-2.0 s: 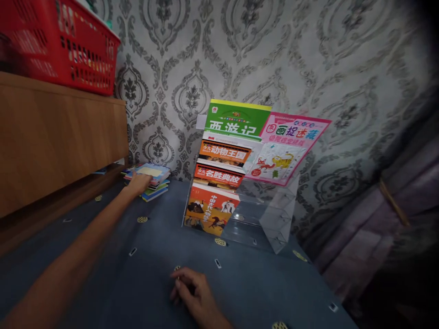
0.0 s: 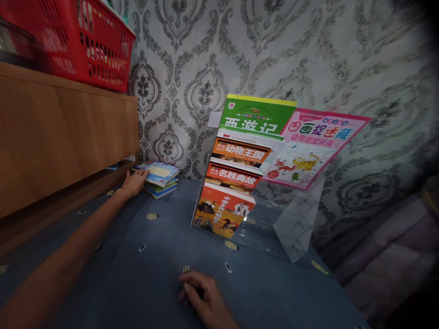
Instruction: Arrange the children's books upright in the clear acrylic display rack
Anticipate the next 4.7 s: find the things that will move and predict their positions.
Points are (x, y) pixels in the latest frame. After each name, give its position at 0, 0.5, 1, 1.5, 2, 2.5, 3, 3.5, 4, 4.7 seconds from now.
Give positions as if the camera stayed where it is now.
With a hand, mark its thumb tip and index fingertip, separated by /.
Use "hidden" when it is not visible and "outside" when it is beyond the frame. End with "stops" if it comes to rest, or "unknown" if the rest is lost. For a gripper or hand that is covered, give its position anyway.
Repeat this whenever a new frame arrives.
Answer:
blue fairy tale book: (157, 171) (154, 168) (148, 159) (133, 202) (153, 275) (152, 279) (154, 287) (153, 284) (149, 282) (150, 299)
left hand: (142, 181)/(151, 172) (144, 173)/(145, 172) (132, 168)/(131, 170) (105, 214)/(101, 223) (129, 249)/(127, 255) (169, 306)/(182, 283) (152, 245)/(160, 234) (149, 245)/(159, 233) (151, 246)/(159, 236) (136, 300)/(142, 272)
right hand: (184, 282)/(175, 285) (182, 282)/(174, 284) (182, 283)/(174, 285) (179, 283)/(173, 284) (194, 292)/(184, 288) (186, 301)/(176, 291) (176, 302)/(169, 286) (136, 289)/(157, 251) (173, 297)/(182, 261) outside/(184, 300)

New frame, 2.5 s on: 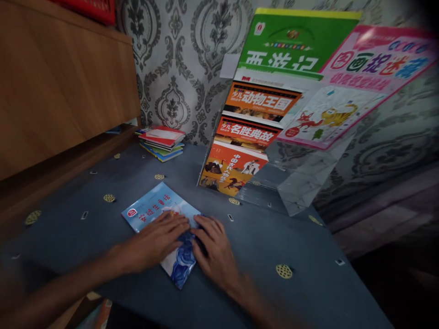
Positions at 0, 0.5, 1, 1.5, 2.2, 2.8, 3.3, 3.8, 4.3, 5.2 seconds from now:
blue fairy tale book: (165, 227) (168, 230) (170, 228) (168, 229) (168, 243) (164, 250) (166, 242) (164, 249) stops
left hand: (181, 241)/(192, 227) (163, 199)/(170, 192) (160, 199)/(168, 190) (162, 200)/(169, 193) (154, 237)/(156, 219) (181, 238)/(193, 230) (171, 251)/(179, 236) (164, 245)/(163, 218) (142, 229)/(144, 212) (132, 228)/(138, 219)
right hand: (196, 239)/(187, 232) (187, 239)/(180, 229) (152, 230)/(168, 204) (184, 236)/(191, 212) (187, 266)/(193, 239) (161, 300)/(156, 299) (157, 229)/(159, 211) (187, 218)/(185, 203) (186, 226)/(188, 207) (167, 228)/(173, 211)

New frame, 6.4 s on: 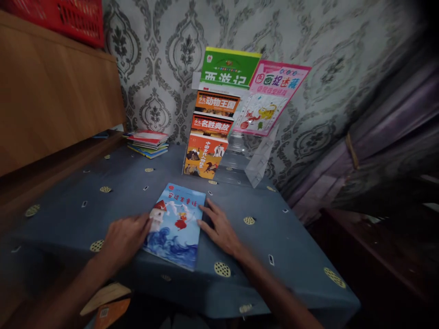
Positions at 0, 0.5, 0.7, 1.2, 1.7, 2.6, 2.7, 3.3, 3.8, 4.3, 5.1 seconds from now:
blue fairy tale book: (176, 223) (186, 225) (185, 225) (185, 224) (184, 227) (184, 225) (183, 225) (185, 222) (193, 224) (200, 215) (204, 208)
left hand: (148, 221)/(145, 227) (174, 202)/(178, 193) (171, 194)/(174, 187) (168, 194)/(173, 190) (168, 195)/(173, 189) (168, 193)/(167, 187) (168, 194)/(166, 188) (172, 191)/(175, 189) (178, 184)/(179, 184) (192, 187)/(192, 187) (192, 185)/(197, 184)
right hand: (196, 221)/(196, 206) (194, 222)/(196, 206) (194, 222)/(195, 206) (196, 219)/(196, 206) (167, 213)/(175, 197) (187, 223)/(190, 201) (188, 218)/(191, 198) (195, 205)/(197, 192) (197, 204)/(200, 192) (210, 192)/(218, 181) (222, 182)/(215, 187)

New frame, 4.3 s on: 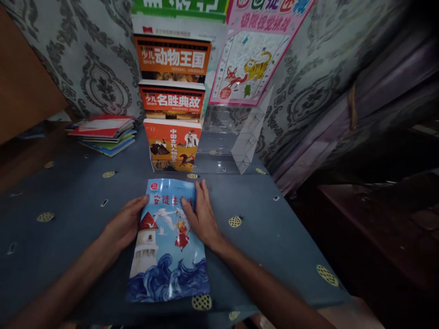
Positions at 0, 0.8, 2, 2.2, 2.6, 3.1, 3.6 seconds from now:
blue fairy tale book: (169, 236) (175, 224) (150, 196) (166, 177) (167, 229) stops
left hand: (156, 199)/(157, 198) (158, 194)/(167, 189) (133, 172)/(143, 161) (138, 207)/(149, 180) (187, 268)/(195, 244) (173, 270)/(192, 248) (180, 270)/(193, 247)
right hand: (182, 201)/(194, 180) (195, 186)/(190, 189) (187, 176)/(186, 164) (186, 168)/(183, 157) (189, 193)/(187, 191) (123, 246)/(117, 223) (178, 216)/(177, 196)

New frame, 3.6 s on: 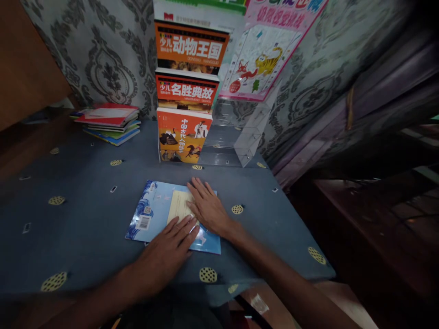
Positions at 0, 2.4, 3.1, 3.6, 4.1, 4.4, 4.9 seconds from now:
blue fairy tale book: (178, 215) (176, 179) (178, 179) (171, 191) (167, 215) stops
left hand: (189, 250)/(201, 231) (147, 177)/(149, 188) (151, 162)/(153, 172) (161, 175)/(160, 170) (152, 196)/(147, 189) (150, 197)/(151, 186) (150, 197)/(150, 186)
right hand: (186, 202)/(184, 185) (208, 182)/(203, 178) (197, 185)/(188, 182) (194, 188)/(184, 186) (187, 211)/(194, 222) (169, 195)/(159, 187) (179, 186)/(169, 176)

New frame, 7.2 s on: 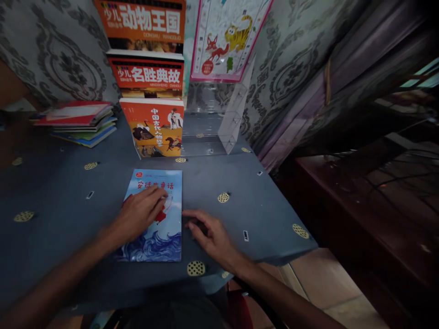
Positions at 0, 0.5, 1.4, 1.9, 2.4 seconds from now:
left hand: (164, 199)/(168, 200) (173, 237)/(173, 210) (170, 209)/(170, 200) (142, 200)/(145, 189) (132, 189)/(131, 179)
right hand: (190, 225)/(179, 215) (187, 221)/(178, 213) (187, 221)/(176, 217) (157, 203)/(165, 179) (162, 251)/(168, 203)

